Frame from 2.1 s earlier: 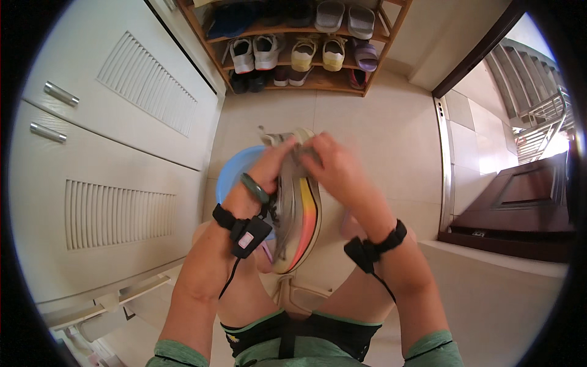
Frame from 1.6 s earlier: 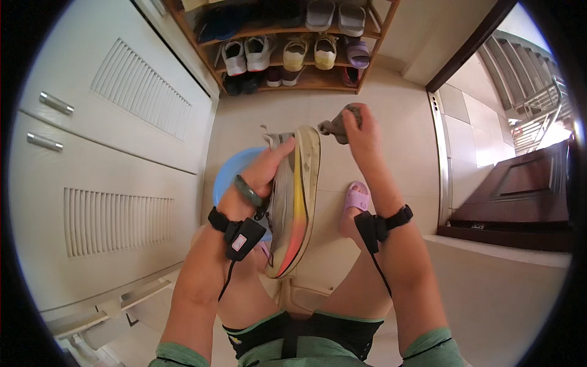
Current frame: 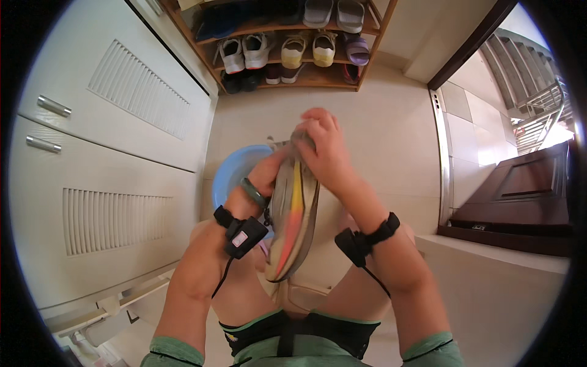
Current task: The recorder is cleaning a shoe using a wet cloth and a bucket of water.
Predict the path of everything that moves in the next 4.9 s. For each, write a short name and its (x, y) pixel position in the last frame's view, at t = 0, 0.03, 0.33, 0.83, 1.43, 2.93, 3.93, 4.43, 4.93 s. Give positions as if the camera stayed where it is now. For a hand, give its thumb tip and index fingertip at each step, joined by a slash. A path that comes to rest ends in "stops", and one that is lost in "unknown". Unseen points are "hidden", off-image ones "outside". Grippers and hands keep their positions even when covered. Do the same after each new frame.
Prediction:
gray sneaker with yellow and pink stripe: (292, 207) (292, 205) (275, 193) (284, 203) (282, 205) (274, 179) (290, 159) (278, 144) (271, 119)
gray cleaning cloth: (301, 140) (305, 135) (283, 169) (325, 124) (294, 141) (297, 166) (334, 148) (300, 126) (331, 135)
left hand: (283, 134)/(302, 143) (287, 136)/(306, 144) (267, 127)/(288, 135) (282, 141)/(301, 150) (284, 141)/(300, 149) (252, 121)/(268, 124) (258, 129)/(279, 132) (275, 138)/(283, 129) (233, 124)/(242, 115)
right hand: (298, 139)/(302, 125) (301, 131)/(305, 118) (286, 171)/(281, 154) (326, 113)/(329, 108) (295, 133)/(296, 124) (296, 174)/(295, 169) (335, 144)/(334, 141) (312, 129)/(306, 117) (342, 127)/(338, 119)

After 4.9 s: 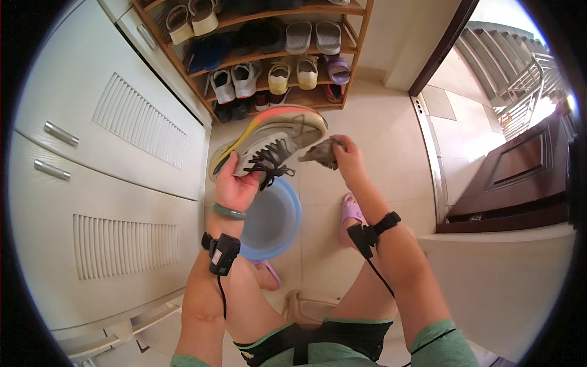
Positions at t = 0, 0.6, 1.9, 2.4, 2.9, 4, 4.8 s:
gray sneaker with yellow and pink stripe: (268, 144) (277, 153) (279, 152) (269, 159) (264, 162) (283, 158) (289, 149)
gray cleaning cloth: (322, 153) (325, 141) (338, 136) (344, 127) (309, 123) (314, 119) (324, 122)
left hand: (234, 151)/(241, 143) (243, 161)/(250, 161) (250, 145)/(265, 144) (271, 155)/(281, 152) (265, 159)/(273, 151) (255, 161)/(273, 154) (263, 156)/(271, 147)
right hand: (331, 144)/(327, 138) (323, 128)/(321, 124) (330, 128)/(335, 121) (331, 122)/(335, 112) (311, 126)/(312, 113) (310, 119)/(312, 111) (316, 124)/(317, 117)

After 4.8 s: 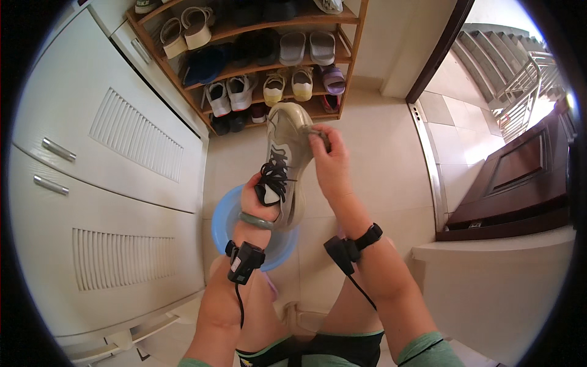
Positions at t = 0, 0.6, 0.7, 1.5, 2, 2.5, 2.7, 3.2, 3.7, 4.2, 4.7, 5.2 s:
gray sneaker with yellow and pink stripe: (285, 163) (259, 151) (251, 149) (274, 163) (272, 174) (270, 177) (277, 173) (259, 175) (245, 180) (252, 153) (270, 171) (265, 161)
gray cleaning cloth: (319, 137) (287, 224) (295, 205) (281, 159) (297, 144) (300, 144) (351, 133) (284, 147) (264, 150) (308, 156) (289, 133) (293, 153)
left hand: (259, 171)/(267, 162) (235, 167)/(240, 159) (230, 165)/(233, 156) (253, 163)/(268, 157) (257, 162)/(277, 155) (259, 167)/(278, 164) (256, 165)/(277, 162) (260, 167)/(276, 164) (267, 174)/(276, 168) (225, 165)/(242, 155) (241, 169)/(263, 164) (238, 163)/(253, 154)
right hand: (311, 139)/(312, 131) (286, 225)/(287, 223) (297, 204)/(297, 202) (291, 157)/(290, 145) (300, 143)/(301, 131) (315, 139)/(310, 132) (353, 132)/(350, 123) (293, 146)/(288, 138) (281, 152)/(280, 137) (313, 140)/(311, 139) (295, 146)/(298, 125) (299, 161)/(300, 144)

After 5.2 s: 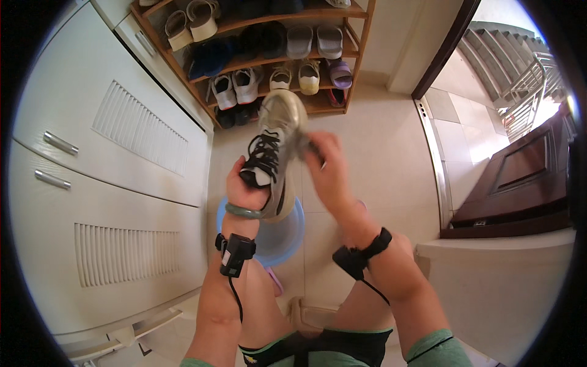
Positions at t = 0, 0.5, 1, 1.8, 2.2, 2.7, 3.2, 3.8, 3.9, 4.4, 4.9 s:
gray sneaker with yellow and pink stripe: (274, 154) (284, 164) (262, 154) (259, 151) (269, 152) (305, 130) (309, 126) (305, 122) (309, 124) (292, 82) outside
gray cleaning cloth: (304, 146) (298, 174) (314, 156) (334, 152) (313, 186) (314, 181) (315, 178) (318, 173) (321, 173) (322, 162) (311, 167)
left hand: (247, 155)/(263, 147) (252, 161)/(268, 154) (226, 154)/(247, 145) (242, 156)/(257, 149) (225, 143)/(256, 138) (262, 109)/(292, 108) (299, 183)/(291, 142) (275, 191)/(270, 164) (279, 190)/(271, 168) (249, 131)/(243, 110) outside
right hand: (310, 154)/(311, 137) (295, 183)/(292, 172) (318, 152)/(316, 144) (338, 144)/(335, 132) (303, 170)/(300, 156) (307, 156)/(295, 149) (311, 150)/(298, 147) (318, 133)/(300, 135) (318, 134)/(300, 136) (328, 127)/(312, 133) (314, 134)/(301, 142)

